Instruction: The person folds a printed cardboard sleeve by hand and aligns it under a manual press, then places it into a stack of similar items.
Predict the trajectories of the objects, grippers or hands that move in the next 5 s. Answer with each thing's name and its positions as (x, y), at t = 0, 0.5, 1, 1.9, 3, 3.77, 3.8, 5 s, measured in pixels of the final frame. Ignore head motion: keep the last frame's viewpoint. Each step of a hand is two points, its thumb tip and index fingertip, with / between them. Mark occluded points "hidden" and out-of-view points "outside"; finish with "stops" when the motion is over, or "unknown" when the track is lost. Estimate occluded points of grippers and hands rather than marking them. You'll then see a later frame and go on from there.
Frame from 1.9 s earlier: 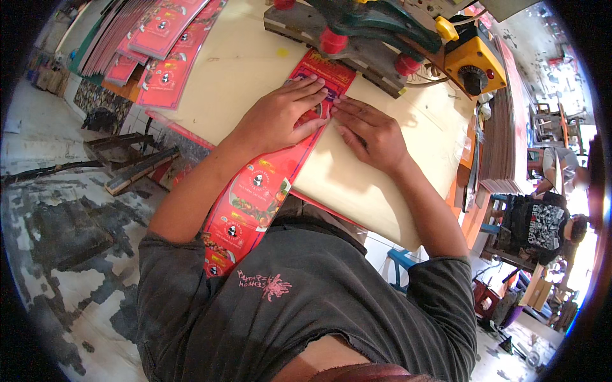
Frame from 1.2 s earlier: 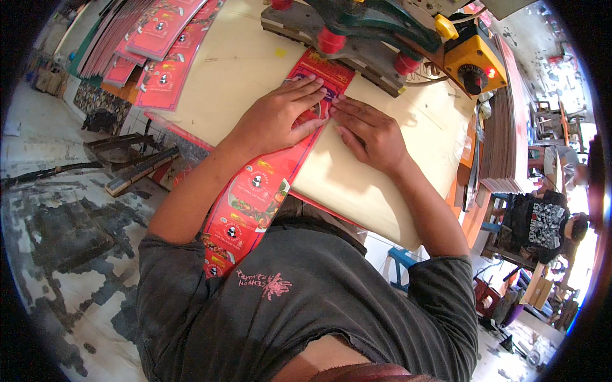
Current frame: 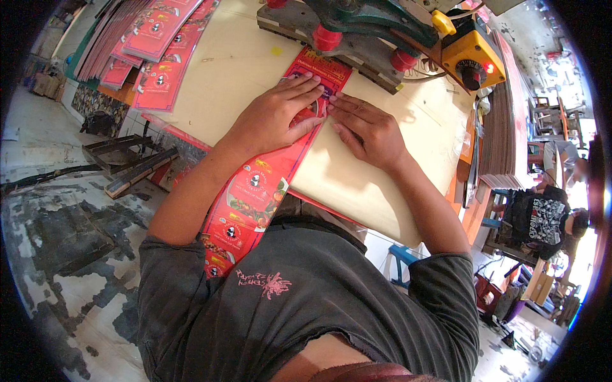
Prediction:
left hand: (317, 120)/(322, 88) (318, 120)/(322, 88) (319, 119)/(318, 79) (317, 121)/(319, 77) (309, 128)/(321, 85) (315, 148)/(334, 104) stops
right hand: (340, 128)/(336, 113) (341, 126)/(335, 112) (336, 127)/(338, 91) (335, 127)/(339, 89) (343, 128)/(350, 111) (402, 140)/(403, 136) (402, 141)/(402, 136) (394, 143)/(393, 135)

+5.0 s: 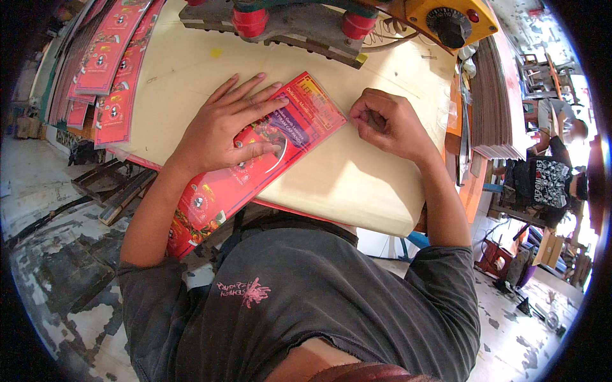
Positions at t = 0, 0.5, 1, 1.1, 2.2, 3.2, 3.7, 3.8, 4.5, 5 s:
long red printed cardboard sleeve: (229, 183) (229, 184) (229, 184) (228, 184) (226, 187) (243, 190) (264, 165) (268, 156) (264, 167) (265, 169)
left hand: (273, 148)/(285, 99) (272, 156)/(288, 104) (273, 161)/(293, 109) unknown
right hand: (365, 127)/(363, 118) (365, 113)/(366, 105) (361, 112)/(363, 98) (358, 121)/(360, 107) (390, 95)/(392, 91) (358, 138)/(345, 124) (377, 110)/(370, 111) (384, 105)/(377, 108) (375, 107)/(364, 106) (383, 92)/(367, 98)

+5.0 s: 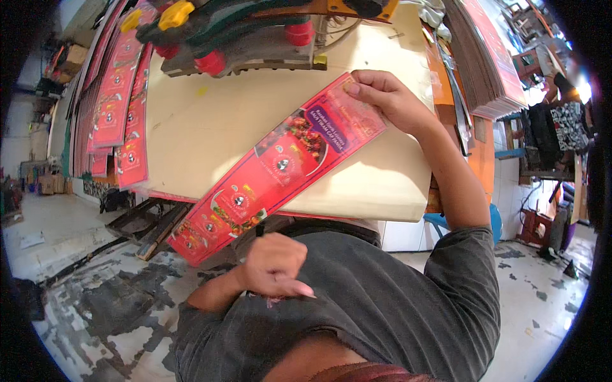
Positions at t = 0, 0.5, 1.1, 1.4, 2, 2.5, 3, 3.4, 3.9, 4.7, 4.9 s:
long red printed cardboard sleeve: (263, 181) (257, 140) (273, 110) (297, 98) (302, 118) (304, 120) (304, 119) (304, 118) (306, 108) (303, 99) (303, 98)
left hand: (299, 311)/(284, 279) (129, 192)/(124, 191) (124, 168)/(128, 161) (134, 131)/(130, 123) (146, 118)/(143, 108) (146, 118)/(142, 110) (143, 121)/(138, 110) (142, 120)/(137, 110) (144, 118)/(138, 110) (143, 121)/(136, 119) (142, 121)/(136, 120)
right hand: (351, 84)/(342, 95) (406, 51)/(388, 49) (447, 56)/(421, 40) (467, 77)/(454, 74) (432, 112)/(434, 119) (430, 109)/(421, 103) (439, 111)/(423, 90) (439, 106)/(425, 89) (443, 85)/(432, 75) (446, 82)/(447, 82) (448, 82)/(450, 83)

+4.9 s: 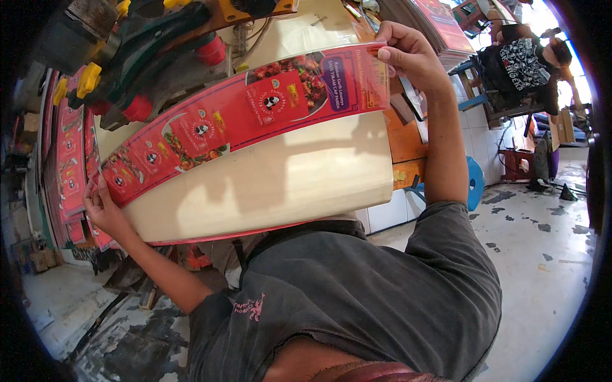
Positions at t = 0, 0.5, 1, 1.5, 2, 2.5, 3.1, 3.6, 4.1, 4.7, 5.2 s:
long red printed cardboard sleeve: (234, 115) (238, 119) (241, 118) (244, 118) (245, 118) (249, 118) (241, 115) (234, 107) (238, 108) (229, 116) (209, 130)
left hand: (100, 180)/(95, 180) (104, 177)/(100, 175) (104, 178)/(97, 171) (99, 181)/(95, 179) (103, 178)/(97, 175) (110, 175)/(105, 167) (98, 183)/(100, 179) (90, 194)/(92, 191) (91, 194)/(101, 188) (87, 207)/(98, 191) (92, 201)/(105, 188)
right hand: (379, 52)/(382, 52) (376, 51)/(371, 48) (376, 52)/(363, 45) (381, 48)/(380, 49) (381, 40)/(377, 39) (380, 42)/(369, 35) (380, 47)/(378, 49) (376, 57)/(376, 58) (368, 79)/(358, 73) (374, 65)/(362, 61) (378, 73)/(371, 69)

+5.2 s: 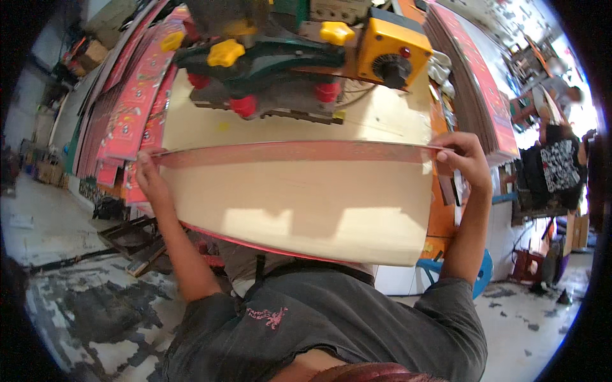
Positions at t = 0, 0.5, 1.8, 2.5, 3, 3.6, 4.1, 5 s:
long red printed cardboard sleeve: (292, 151) (275, 150) (320, 141) (309, 155) (293, 168) (310, 147) (333, 147) (311, 138)
left hand: (140, 155)/(157, 151) (144, 152)/(161, 148) (141, 152)/(150, 145) (141, 148)/(150, 142) (146, 146)/(151, 138) (154, 145)/(148, 136) (163, 145)/(157, 133) (132, 155)/(139, 151)
right hand: (440, 156)/(435, 150) (452, 146)/(444, 142) (429, 152)/(427, 150) (443, 145)/(426, 143) (448, 148)/(429, 148) (458, 132)/(436, 128) (469, 121)/(451, 113) (435, 135)/(429, 131)

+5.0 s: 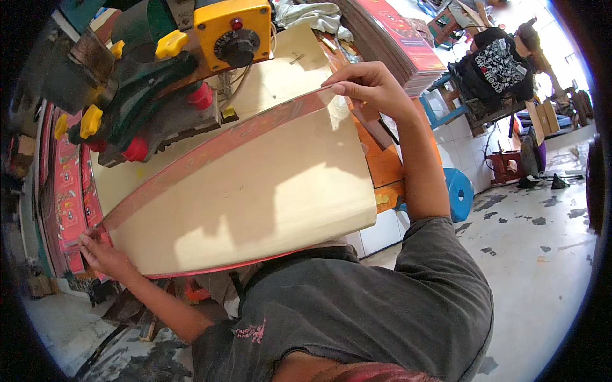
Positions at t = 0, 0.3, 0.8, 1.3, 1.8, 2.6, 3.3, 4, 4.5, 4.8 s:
left hand: (85, 239)/(89, 231) (86, 236)/(88, 225) (83, 241)/(91, 226) (82, 241)/(87, 229) (84, 234)/(101, 245) (85, 231)/(100, 234) (86, 237)/(95, 224) (86, 239)/(96, 232) (85, 240)/(96, 232) (82, 244)/(89, 230)
right hand: (335, 87)/(328, 86) (337, 83)/(329, 86) (332, 85)/(331, 91) (332, 85)/(327, 90) (321, 98)/(318, 87) (317, 101)/(319, 92) (321, 101)/(317, 88) (326, 99)/(323, 91) (337, 76)/(335, 78) (340, 74)/(338, 79)

